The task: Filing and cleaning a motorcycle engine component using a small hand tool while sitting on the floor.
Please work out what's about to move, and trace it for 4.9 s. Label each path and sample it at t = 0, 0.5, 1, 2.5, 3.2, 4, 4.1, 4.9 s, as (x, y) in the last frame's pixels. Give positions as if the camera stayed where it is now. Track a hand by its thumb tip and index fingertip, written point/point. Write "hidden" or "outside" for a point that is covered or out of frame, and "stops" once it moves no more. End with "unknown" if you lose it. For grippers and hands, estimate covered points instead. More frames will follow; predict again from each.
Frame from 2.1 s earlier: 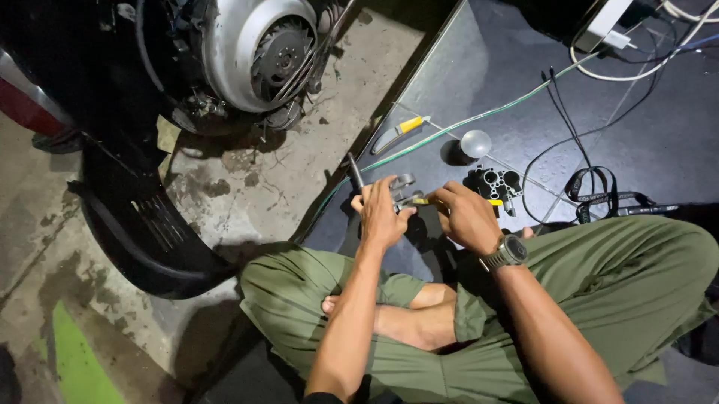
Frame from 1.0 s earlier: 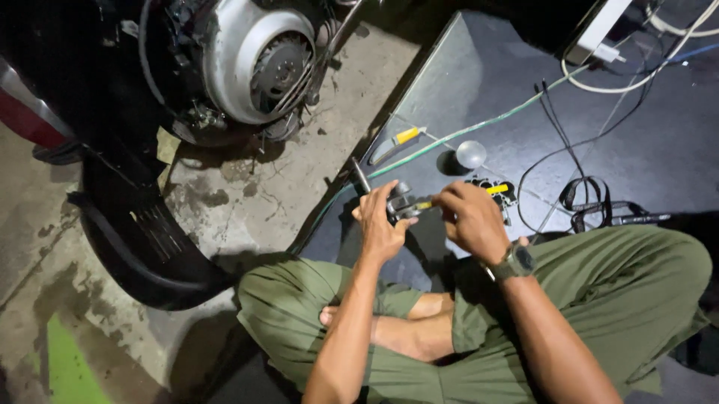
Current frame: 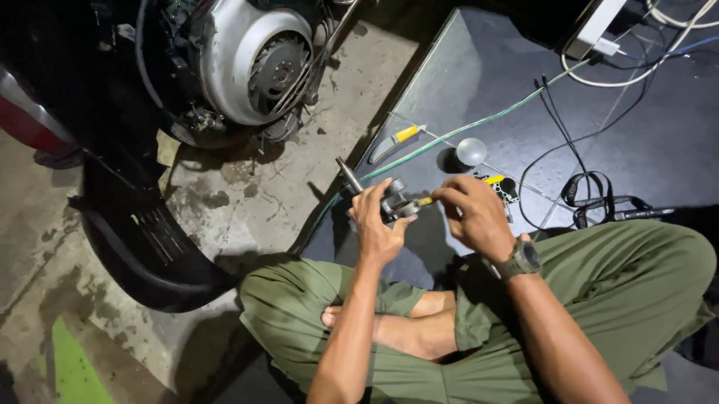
small yellow-handled brush: (429, 200) (421, 201) (436, 192) (429, 202) (426, 203) (425, 204) (427, 206) (437, 215)
left hand: (419, 220)/(392, 181) (414, 214)/(379, 179) (417, 220)/(383, 183) (417, 226)/(380, 186) (419, 229)/(383, 188) (421, 231)/(389, 187) (421, 231)/(392, 188) (417, 237)/(403, 193)
right hand: (448, 207)/(435, 199) (437, 207)/(424, 200) (451, 198)/(443, 194) (437, 210)/(427, 213) (439, 203)/(435, 209) (436, 208)/(432, 213) (437, 209)/(434, 214) (441, 222)/(434, 218)

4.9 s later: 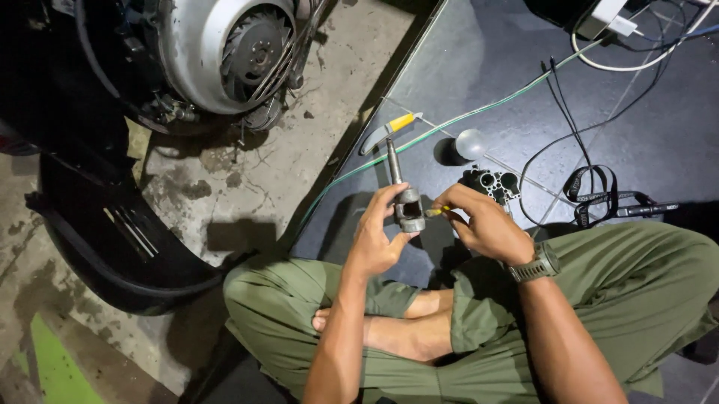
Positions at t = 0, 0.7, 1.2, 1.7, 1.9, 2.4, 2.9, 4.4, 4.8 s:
metal crankshaft part: (407, 199) (409, 199) (408, 198) (412, 207) (411, 212) (413, 222) (406, 215) (400, 212) (399, 210)
small yellow-handled brush: (443, 210) (440, 210) (439, 211) (464, 205) (463, 195) (499, 185) (433, 223) (430, 226) (426, 226)
left hand: (420, 233)/(406, 185) (418, 234)/(408, 185) (415, 233)/(408, 184) (418, 245)/(412, 197) (417, 250)/(411, 203) (412, 256)/(416, 215) (410, 250)/(404, 207) (409, 245)/(396, 203) (407, 245)/(396, 203)
right hand: (446, 217)/(439, 213) (445, 221)/(437, 215) (442, 220)/(438, 218) (458, 215)/(450, 205) (464, 204)/(457, 193) (490, 180)/(486, 171) (438, 228)/(431, 222) (438, 231)/(436, 231) (431, 234)/(430, 234)

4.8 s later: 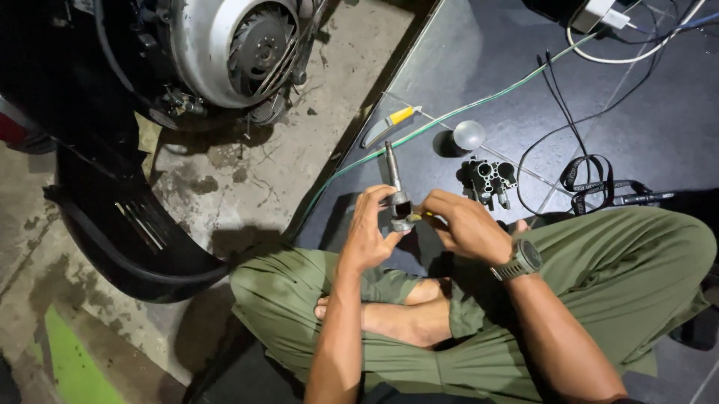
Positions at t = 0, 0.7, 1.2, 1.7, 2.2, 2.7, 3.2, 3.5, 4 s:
small yellow-handled brush: (426, 214) (420, 216) (420, 217) (423, 215) (417, 214) (417, 223) (423, 215) (422, 214) (457, 191)
right hand: (430, 222)/(429, 222) (431, 219)/(431, 220) (432, 221)/(432, 224) (438, 218)/(436, 221) (437, 223)/(434, 223) (438, 227)/(435, 228) (441, 219)/(439, 220) (440, 219)/(438, 219) (462, 201)/(455, 198)

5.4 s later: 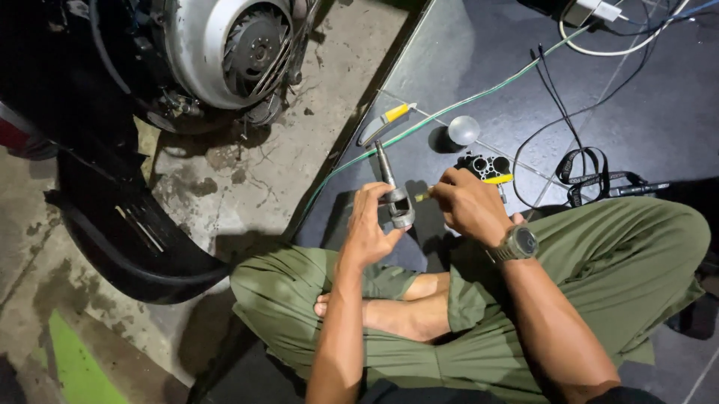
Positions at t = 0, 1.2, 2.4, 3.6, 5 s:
left hand: (409, 228)/(394, 188) (411, 229)/(397, 190) (415, 231)/(405, 190) stops

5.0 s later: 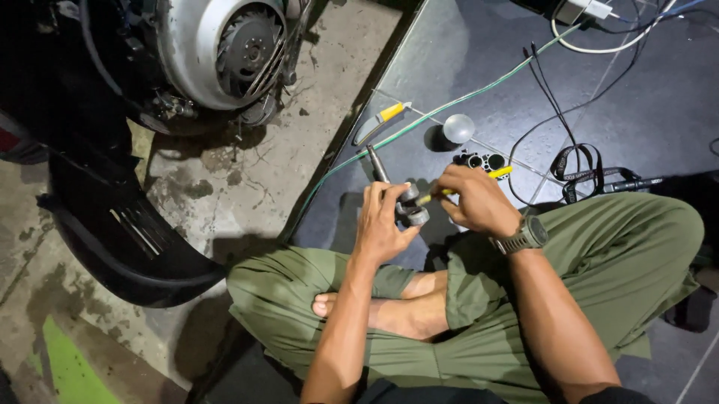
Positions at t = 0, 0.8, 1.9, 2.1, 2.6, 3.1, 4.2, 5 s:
metal crankshaft part: (407, 196) (403, 197) (389, 192) stops
small yellow-handled brush: (429, 198) (439, 186) (418, 188) (410, 200) (411, 198) (414, 193) (405, 202) (406, 207)
left hand: (420, 227)/(409, 189) (415, 228)/(404, 189) (395, 227)/(381, 182) (390, 226)/(379, 180) (387, 225)/(376, 179) (386, 224)/(376, 177) (386, 224)/(377, 178) (380, 223)/(374, 177)
right hand: (443, 204)/(444, 199) (447, 194)/(447, 189) (431, 198)/(432, 192) (420, 209)/(420, 203) (422, 206)/(425, 199) (423, 203)/(424, 198) (415, 211)/(413, 202) (420, 215)/(415, 203)

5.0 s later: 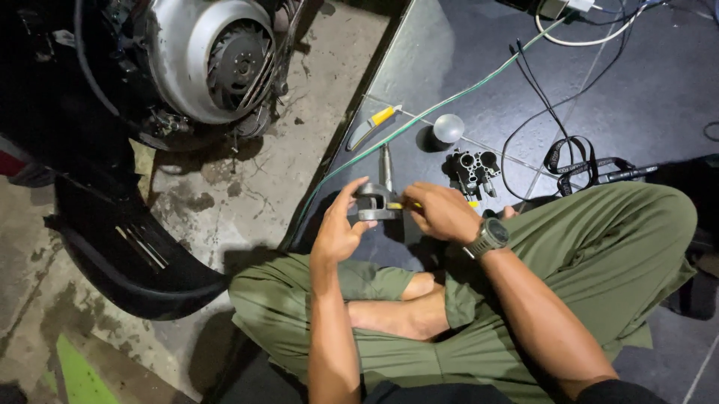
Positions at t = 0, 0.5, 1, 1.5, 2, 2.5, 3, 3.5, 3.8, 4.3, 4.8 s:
small yellow-handled brush: (401, 206) (401, 197) (402, 192) (398, 199) (402, 187) (399, 196) (400, 199) (416, 187) (424, 189) (431, 175) (415, 191)
left hand: (375, 224)/(367, 178) (376, 225)/(366, 179) (376, 223)/(368, 179) (373, 222)/(367, 178) (373, 223)/(366, 178) (374, 223)/(367, 177) (376, 221)/(367, 177) (404, 227)/(383, 177) (406, 224)/(386, 176) (390, 208)/(386, 180) (388, 207)/(360, 166)
right hand: (414, 214)/(409, 202) (413, 207)/(410, 198) (417, 198)/(412, 195) (407, 205)/(405, 200) (409, 196)/(409, 188) (405, 202)/(403, 194) (407, 204)/(405, 196) (419, 193)/(419, 184) (413, 210)/(420, 184) (417, 184)/(424, 168) (431, 200)/(419, 188)

